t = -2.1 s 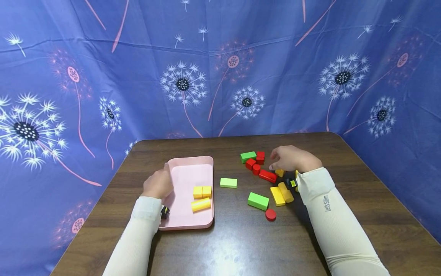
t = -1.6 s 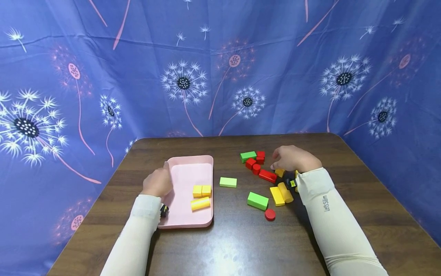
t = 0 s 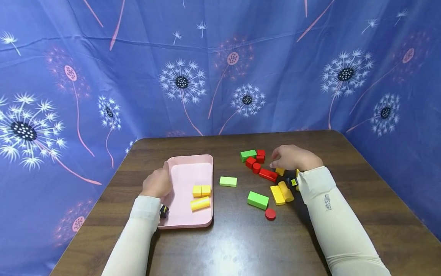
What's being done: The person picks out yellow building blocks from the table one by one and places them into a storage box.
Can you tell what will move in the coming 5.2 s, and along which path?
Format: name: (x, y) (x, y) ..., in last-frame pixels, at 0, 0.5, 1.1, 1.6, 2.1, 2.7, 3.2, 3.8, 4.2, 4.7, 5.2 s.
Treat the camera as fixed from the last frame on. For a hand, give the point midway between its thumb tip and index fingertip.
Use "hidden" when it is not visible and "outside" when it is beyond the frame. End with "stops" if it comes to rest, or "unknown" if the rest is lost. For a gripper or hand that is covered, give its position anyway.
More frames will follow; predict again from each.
small yellow cube block: (280, 171) (280, 171) (280, 171) (280, 171) (282, 173) (282, 173) (283, 172) (279, 167) (279, 167) (276, 166) (273, 164)
right hand: (276, 164) (279, 162) (281, 163) (281, 165) (282, 170) (282, 171) (283, 172) (285, 170) (284, 168) (278, 166) (276, 165)

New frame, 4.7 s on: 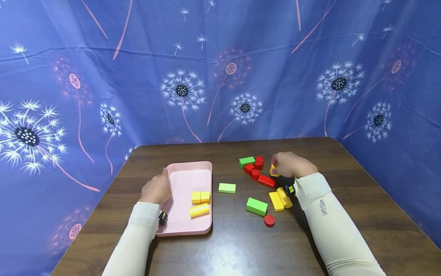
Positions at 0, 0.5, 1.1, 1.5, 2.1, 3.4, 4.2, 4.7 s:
small yellow cube block: (274, 171) (272, 169) (268, 169) (264, 170) (258, 172) (252, 170) (245, 173) (241, 175)
right hand: (276, 171) (274, 171) (273, 171) (269, 171) (263, 173) (255, 170) (247, 175) (244, 179)

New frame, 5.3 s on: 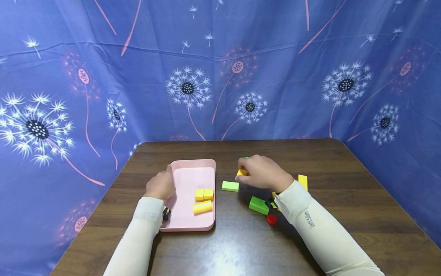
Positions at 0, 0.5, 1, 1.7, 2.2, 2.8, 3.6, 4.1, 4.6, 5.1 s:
small yellow cube block: (242, 174) (238, 175) (234, 175) (225, 176) (218, 176) (211, 179) (205, 180) stops
right hand: (243, 179) (240, 179) (234, 179) (226, 180) (219, 180) (212, 184) (205, 185) (205, 184) (203, 183) (202, 181)

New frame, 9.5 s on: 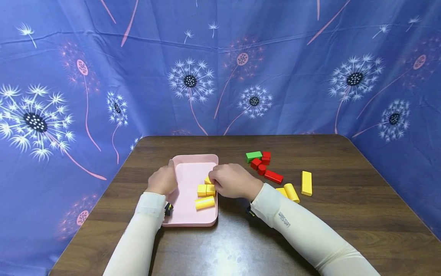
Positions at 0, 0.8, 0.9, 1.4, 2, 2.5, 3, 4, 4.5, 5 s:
right hand: (220, 185) (226, 191) (228, 190) (235, 192) (238, 188) (247, 182) (256, 183) (273, 187) (279, 191) (282, 196)

